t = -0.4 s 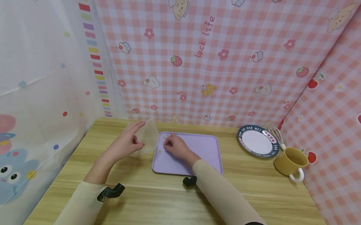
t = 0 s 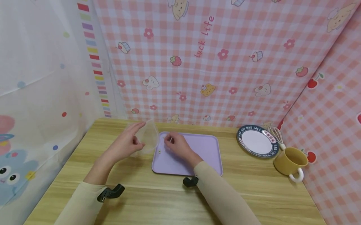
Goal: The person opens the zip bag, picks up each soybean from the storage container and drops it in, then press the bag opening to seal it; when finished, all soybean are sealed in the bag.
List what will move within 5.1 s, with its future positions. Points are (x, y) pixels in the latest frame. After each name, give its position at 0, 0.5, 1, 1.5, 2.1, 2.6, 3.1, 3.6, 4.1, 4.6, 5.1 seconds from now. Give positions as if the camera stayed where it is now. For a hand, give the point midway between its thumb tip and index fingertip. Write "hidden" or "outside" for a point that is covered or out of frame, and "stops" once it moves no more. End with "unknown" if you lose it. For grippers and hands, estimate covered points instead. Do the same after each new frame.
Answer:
small yellow soybean: (165, 141) (161, 133) (153, 135) hidden hidden hidden hidden hidden hidden hidden hidden
small yellow soybean: (160, 152) (160, 152) (160, 152) (160, 152) (160, 152) (160, 152) (160, 152) (160, 152) (159, 154) (160, 144) (155, 137)
right hand: (165, 140) (162, 133) (154, 135) (152, 132) (157, 133) (162, 146) (160, 152) (160, 152) (160, 153) (161, 144) (156, 135)

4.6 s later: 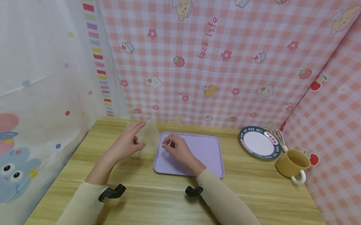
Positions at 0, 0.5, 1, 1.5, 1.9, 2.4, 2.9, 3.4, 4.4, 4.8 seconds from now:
small yellow soybean: (162, 144) (158, 136) (155, 134) hidden hidden hidden hidden hidden hidden hidden
small yellow soybean: hidden hidden hidden hidden hidden (181, 144) (181, 144) (180, 144) (177, 144) (173, 140)
right hand: (163, 144) (158, 135) (155, 133) (158, 132) (170, 132) (182, 135) (181, 142) (180, 143) (177, 143) (173, 139)

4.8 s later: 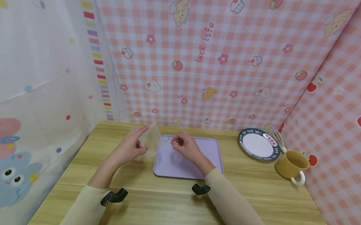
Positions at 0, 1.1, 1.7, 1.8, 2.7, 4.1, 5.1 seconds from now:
small yellow soybean: (172, 142) (155, 138) hidden hidden hidden hidden hidden
right hand: (172, 142) (156, 137) (156, 136) (156, 136) (170, 138) (166, 141) (166, 135)

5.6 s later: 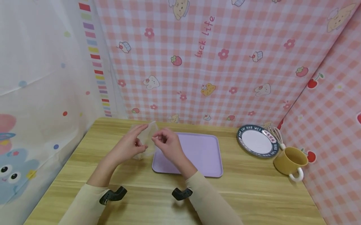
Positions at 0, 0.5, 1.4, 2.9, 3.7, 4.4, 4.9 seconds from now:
small yellow soybean: (166, 138) (166, 138) (166, 138) (165, 137) (165, 140) (163, 140) (158, 140)
right hand: (154, 137) (152, 137) (166, 131) (163, 136) (165, 139) (164, 140) (158, 139)

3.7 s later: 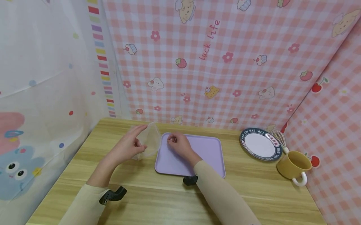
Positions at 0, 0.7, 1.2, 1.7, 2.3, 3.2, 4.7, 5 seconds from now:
small yellow soybean: (168, 141) (166, 141) (161, 140) (157, 138) (154, 137) hidden hidden hidden
right hand: (168, 140) (167, 141) (162, 140) (158, 137) (154, 136) (168, 129) (170, 137) (170, 137)

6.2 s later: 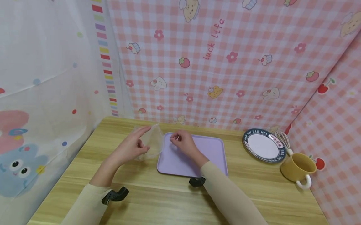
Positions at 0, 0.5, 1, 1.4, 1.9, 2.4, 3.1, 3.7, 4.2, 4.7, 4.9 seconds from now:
small yellow soybean: (170, 139) (168, 137) (157, 140) (154, 139) hidden hidden hidden hidden hidden hidden hidden
right hand: (171, 138) (169, 137) (158, 139) (155, 138) (155, 136) (160, 134) (173, 131) (172, 136) stops

